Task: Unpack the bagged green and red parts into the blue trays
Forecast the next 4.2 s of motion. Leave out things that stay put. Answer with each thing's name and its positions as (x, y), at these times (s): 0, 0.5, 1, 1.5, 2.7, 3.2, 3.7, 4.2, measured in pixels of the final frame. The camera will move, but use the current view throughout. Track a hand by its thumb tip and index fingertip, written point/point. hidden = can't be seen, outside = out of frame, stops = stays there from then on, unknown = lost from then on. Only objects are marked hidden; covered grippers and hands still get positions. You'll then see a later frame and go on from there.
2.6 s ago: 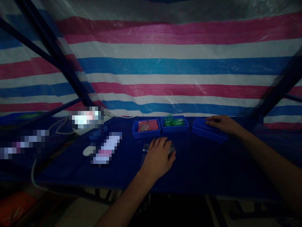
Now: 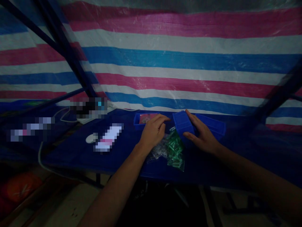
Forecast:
blue plastic tray: (184, 127) (183, 127) (184, 127) (191, 126) (206, 117) (207, 113) (181, 110) (176, 117)
bunch of bagged green parts: (175, 150) (177, 149) (177, 149) (177, 149) (186, 150) (187, 149) (184, 149) (184, 149)
left hand: (165, 126)/(173, 123) (150, 199)/(158, 190) (160, 189)/(166, 182) (191, 204)/(198, 198) (193, 149)/(193, 136) (199, 146)/(195, 132) (178, 117)/(182, 114) (176, 122)/(182, 120)
right hand: (183, 135)/(186, 111) (185, 136)/(184, 114) (186, 136)/(185, 115) (194, 129)/(190, 111) (208, 121)/(215, 100) (210, 115)/(232, 95) (191, 122)/(200, 101) (196, 123)/(192, 117)

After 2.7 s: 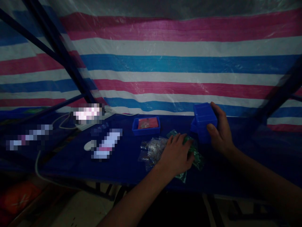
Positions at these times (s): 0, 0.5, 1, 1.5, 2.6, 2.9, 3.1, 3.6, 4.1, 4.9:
blue plastic tray: (205, 122) (207, 117) (181, 114) (175, 121) stops
bunch of bagged red parts: (148, 123) (148, 123) (148, 123) (148, 123) (153, 121) (154, 121) (154, 122) (152, 122) (149, 113) (141, 140)
left hand: (194, 154)/(193, 141) (200, 151)/(195, 137) (177, 121)/(182, 118) (176, 126)/(182, 124) (157, 121)/(143, 105) (157, 121)/(139, 101) (157, 121)/(140, 101) (158, 122)/(142, 106) (149, 111)/(142, 98) (140, 141)/(133, 133)
right hand: (208, 125)/(213, 104) (209, 119)/(231, 99) (191, 126)/(199, 105) (196, 126)/(192, 120) (190, 131)/(188, 120) stops

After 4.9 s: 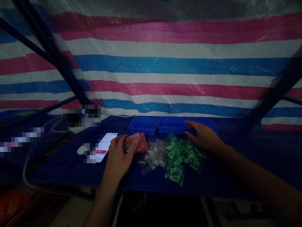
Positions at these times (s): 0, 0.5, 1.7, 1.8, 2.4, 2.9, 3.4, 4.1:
blue plastic tray: (204, 125) (204, 125) (204, 125) (204, 125) (205, 124) (198, 122) (195, 125) (196, 124)
clear bags of metal parts: (154, 154) (154, 154) (158, 146) (159, 144) (158, 159) stops
bunch of bagged green parts: (182, 156) (182, 156) (171, 157) (171, 154) (179, 154) stops
bunch of bagged red parts: (137, 143) (138, 148) (135, 147) (136, 146) (145, 155) stops
left hand: (136, 144)/(130, 136) (140, 159)/(136, 145) (169, 168)/(163, 146) (169, 165)/(164, 144) (152, 129)/(156, 120) (156, 125)/(160, 122) stops
right hand: (187, 133)/(185, 122) (187, 133)/(185, 122) (177, 176)/(165, 144) (176, 170)/(166, 142) (186, 129)/(181, 124) (182, 125)/(178, 123) (183, 128)/(178, 123) (184, 128)/(179, 123)

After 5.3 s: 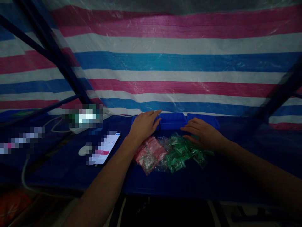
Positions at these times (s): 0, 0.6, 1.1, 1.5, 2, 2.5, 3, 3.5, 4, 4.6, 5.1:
small bag of green parts: hidden (176, 134) (174, 129) (170, 128) (163, 132) (167, 133) (169, 130) (172, 131) (169, 129) (171, 130) (174, 130)
left hand: (161, 120)/(162, 111) (175, 135)/(180, 131) (176, 132)/(179, 125) (171, 127)/(172, 118) (173, 131)/(176, 126) (173, 132)/(176, 123) (172, 131)/(175, 126) (175, 131)/(176, 125) (175, 131)/(177, 126) (175, 131)/(177, 124) (170, 130)/(176, 129)
right hand: (186, 137)/(180, 131) (183, 148)/(174, 142) (182, 128)/(179, 127) (177, 125)/(179, 120) (176, 131)/(177, 127) (179, 131)/(182, 126) (180, 130)/(179, 124) (179, 131)/(183, 126) (180, 130)/(178, 127) (179, 133)/(180, 126) (186, 128)/(182, 129)

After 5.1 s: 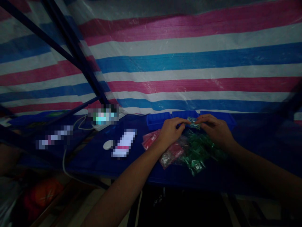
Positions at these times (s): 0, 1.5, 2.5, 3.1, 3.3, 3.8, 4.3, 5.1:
small bag of green parts: (193, 123) (186, 117) stops
small bag of green parts: hidden hidden (187, 133) (190, 125) (190, 122) (193, 120) (188, 118) (199, 121)
left hand: (185, 125)/(191, 124) (191, 137)/(193, 135) (189, 138)/(192, 135) (189, 127)/(191, 121) (189, 127)/(191, 119) (194, 129)/(195, 122) (185, 123)/(188, 118) (192, 127)/(195, 115)
right hand: (200, 124)/(196, 124) (195, 127)/(190, 122) (194, 128)/(190, 128) (192, 129)/(192, 123) (193, 127)/(194, 121) (195, 124)/(198, 119) (197, 122)/(195, 119) (196, 123)/(200, 121)

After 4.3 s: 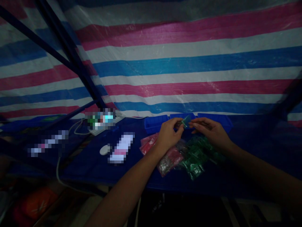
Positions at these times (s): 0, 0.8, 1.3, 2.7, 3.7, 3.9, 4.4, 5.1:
small bag of green parts: (186, 122) (197, 124) (186, 124) (192, 113) (185, 121) hidden hidden hidden
small clear bag of parts: hidden hidden hidden hidden (185, 133) (186, 130) (188, 129) (189, 126)
left hand: (183, 126)/(186, 121) (190, 130)/(193, 118) (186, 126)/(188, 121) (190, 133)/(188, 129) (184, 135)/(189, 132) (188, 128)/(190, 124) (188, 127)/(188, 120) (188, 126)/(187, 121)
right hand: (195, 125)/(193, 122) (194, 127)/(198, 123) (194, 126)/(194, 124) (199, 122)/(197, 114) (192, 130)/(189, 127) (190, 134)/(187, 126) (191, 131)/(190, 129) (194, 128)/(194, 123)

